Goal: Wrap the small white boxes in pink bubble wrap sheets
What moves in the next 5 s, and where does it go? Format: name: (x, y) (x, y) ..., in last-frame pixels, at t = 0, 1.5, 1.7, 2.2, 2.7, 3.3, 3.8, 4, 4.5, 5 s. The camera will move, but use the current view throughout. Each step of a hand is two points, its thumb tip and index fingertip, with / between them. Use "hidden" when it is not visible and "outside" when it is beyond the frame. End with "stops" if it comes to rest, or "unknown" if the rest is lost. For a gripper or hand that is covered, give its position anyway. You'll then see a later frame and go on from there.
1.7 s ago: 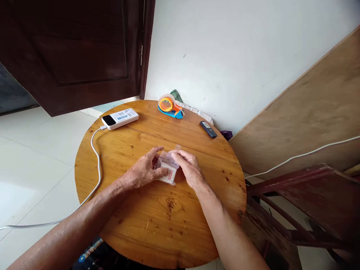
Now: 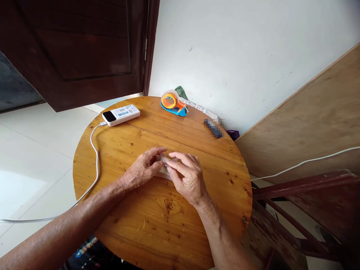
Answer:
pink bubble wrap sheet: (164, 168) (166, 168) (166, 168) (165, 167) (165, 167) (168, 170) (176, 171) (180, 174) (180, 174) (176, 172)
small white box with red logo: (164, 170) (167, 168) (167, 168) (166, 168) (166, 167) (170, 171) (178, 172) hidden hidden hidden
left hand: (163, 162)/(167, 151) (164, 163)/(167, 154) (164, 163)/(167, 153) (155, 154)/(157, 149) (159, 160)/(159, 150) (169, 176)/(169, 152) (179, 182)/(175, 152) (174, 186)/(177, 151) (179, 181)/(181, 167) (169, 167)/(173, 155)
right hand: (170, 166)/(162, 163) (178, 164)/(169, 164) (177, 165)/(170, 165) (175, 172)/(171, 162) (172, 172)/(170, 161) (183, 158)/(181, 161) (185, 159)/(183, 162) (199, 155)/(195, 156) (206, 147)/(199, 145) (184, 155)/(186, 147)

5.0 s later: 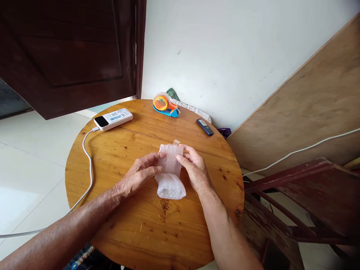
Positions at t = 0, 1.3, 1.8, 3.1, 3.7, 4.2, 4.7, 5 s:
pink bubble wrap sheet: (170, 172) (170, 163) (169, 166) (167, 161) (158, 170) (162, 177) (159, 174) (159, 174)
small white box with red logo: hidden (165, 177) (165, 177) (165, 177) (165, 177) (165, 175) (209, 170) (207, 169)
left hand: (162, 167)/(166, 155) (166, 166)/(157, 155) (164, 163)/(158, 158) (149, 176)/(165, 150) (158, 260)/outside (148, 202)/(161, 171) (150, 206)/(158, 183) (151, 200)/(158, 176)
right hand: (176, 155)/(179, 146) (182, 152)/(180, 152) (179, 156)/(174, 151) (188, 151)/(188, 145) (191, 151)/(188, 146) (166, 182)/(158, 167) (211, 175)/(211, 158) (172, 196)/(173, 166)

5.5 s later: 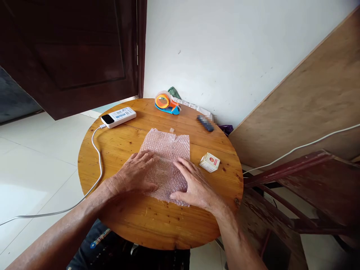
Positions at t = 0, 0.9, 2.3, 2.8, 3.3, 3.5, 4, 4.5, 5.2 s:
left hand: (153, 186)/(159, 160) (155, 191)/(156, 184) (152, 186)/(154, 181) (151, 185)/(154, 180) (151, 186)/(155, 181) (151, 186)/(155, 181) (152, 186)/(156, 182) (166, 185)/(172, 172) (177, 195)/(180, 172)
right hand: (172, 193)/(171, 162) (180, 182)/(178, 172) (179, 179)/(175, 173) (179, 179)/(175, 173) (179, 179)/(175, 173) (180, 179)/(176, 172) (181, 179)/(177, 172) (181, 181)/(177, 175) (205, 164)/(210, 157)

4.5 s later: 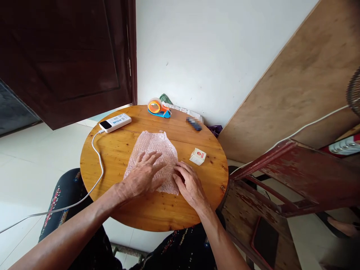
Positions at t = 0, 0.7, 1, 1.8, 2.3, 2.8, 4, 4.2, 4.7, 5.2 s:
pink bubble wrap sheet: (154, 160) (154, 160) (154, 160) (154, 160) (154, 160) (154, 161) (156, 149) (160, 150) (161, 151) (159, 150)
small white box with red logo: (198, 157) (196, 153) (154, 148) (156, 158) stops
left hand: (161, 178)/(166, 166) (171, 187)/(173, 167) (170, 183)/(174, 164) (150, 178)/(149, 154) (150, 177)/(150, 154) (139, 183)/(143, 187) (155, 153)/(152, 154) (155, 154)/(154, 156) stops
right hand: (174, 174)/(170, 169) (193, 157)/(197, 152) (155, 154)/(155, 147) (160, 165)/(157, 152) (159, 163)/(158, 153) (159, 163)/(157, 148) (164, 151)/(166, 154) (163, 153)/(167, 155) (164, 152)/(165, 152) (166, 152)/(162, 151)

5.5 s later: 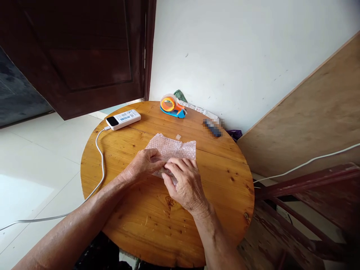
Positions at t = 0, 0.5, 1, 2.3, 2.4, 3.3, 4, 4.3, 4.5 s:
pink bubble wrap sheet: (171, 157) (169, 157) (169, 156) (177, 162) (179, 162) (178, 162) (174, 158) stops
left hand: (165, 162)/(159, 164) (150, 156)/(145, 156) (149, 161)/(139, 162) (164, 166)/(168, 166) (164, 166)/(170, 167) (165, 166)/(170, 166) (166, 167)/(170, 166) (166, 167)/(170, 169) (165, 166)/(170, 161)
right hand: (164, 172)/(163, 171) (159, 174)/(159, 164) (162, 174)/(159, 166) (188, 163)/(189, 160) (191, 169)/(196, 165) (183, 168)/(189, 158) (174, 162)/(175, 150) (176, 160)/(178, 152) (172, 168)/(174, 152)

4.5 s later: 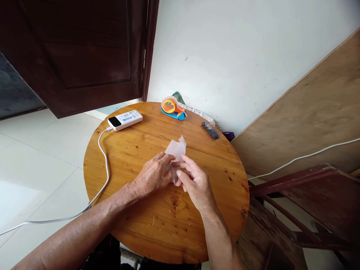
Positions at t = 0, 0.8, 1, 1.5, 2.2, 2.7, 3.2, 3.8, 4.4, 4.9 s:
pink bubble wrap sheet: (176, 158) (175, 161) (175, 158) (176, 157) (178, 158) (176, 169) (172, 178) (173, 172) (169, 172) (170, 173)
left hand: (169, 168)/(174, 163) (168, 172)/(175, 162) (168, 173)/(176, 161) (168, 172)/(179, 167) (168, 172)/(176, 165) (168, 172)/(170, 150) (166, 173)/(170, 169) (174, 174)/(174, 170) (175, 172)/(174, 167) (167, 184)/(175, 162)
right hand: (177, 170)/(178, 154) (187, 157)/(188, 154) (175, 153)/(177, 150) (174, 154)/(174, 152) (175, 155)/(175, 153) (177, 168)/(170, 164) (174, 184)/(168, 170) (174, 171)/(172, 170) (176, 158)/(174, 166) (177, 158)/(173, 164)

